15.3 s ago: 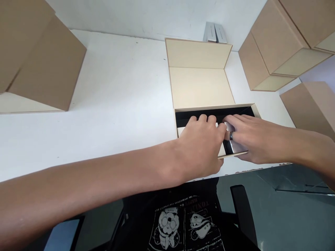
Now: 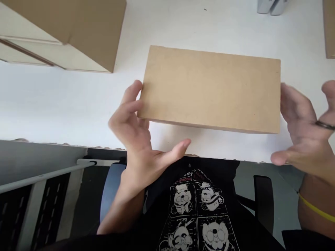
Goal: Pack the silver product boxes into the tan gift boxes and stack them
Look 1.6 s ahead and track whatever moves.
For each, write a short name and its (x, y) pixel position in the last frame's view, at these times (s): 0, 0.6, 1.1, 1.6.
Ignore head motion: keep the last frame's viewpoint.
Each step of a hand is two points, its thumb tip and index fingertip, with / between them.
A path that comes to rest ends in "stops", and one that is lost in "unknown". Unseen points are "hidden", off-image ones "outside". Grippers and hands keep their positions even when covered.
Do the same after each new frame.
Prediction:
tan gift box: (212, 89) (222, 108) (217, 107) (204, 82)
left hand: (181, 131)/(138, 104) (182, 140)/(162, 136) (194, 152)/(175, 147) (175, 129)/(146, 115)
right hand: (252, 159)/(289, 88) (240, 143)/(277, 143) (229, 134)/(263, 112) (262, 147)/(277, 113)

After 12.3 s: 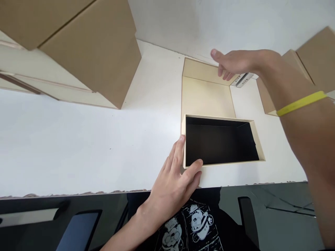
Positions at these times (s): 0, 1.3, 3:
tan gift box: (220, 139) (220, 141) (201, 145)
pair of silver product boxes: (242, 79) hidden (257, 118)
left hand: (194, 168)/(199, 163) (191, 164)/(197, 160) (186, 165)/(186, 163)

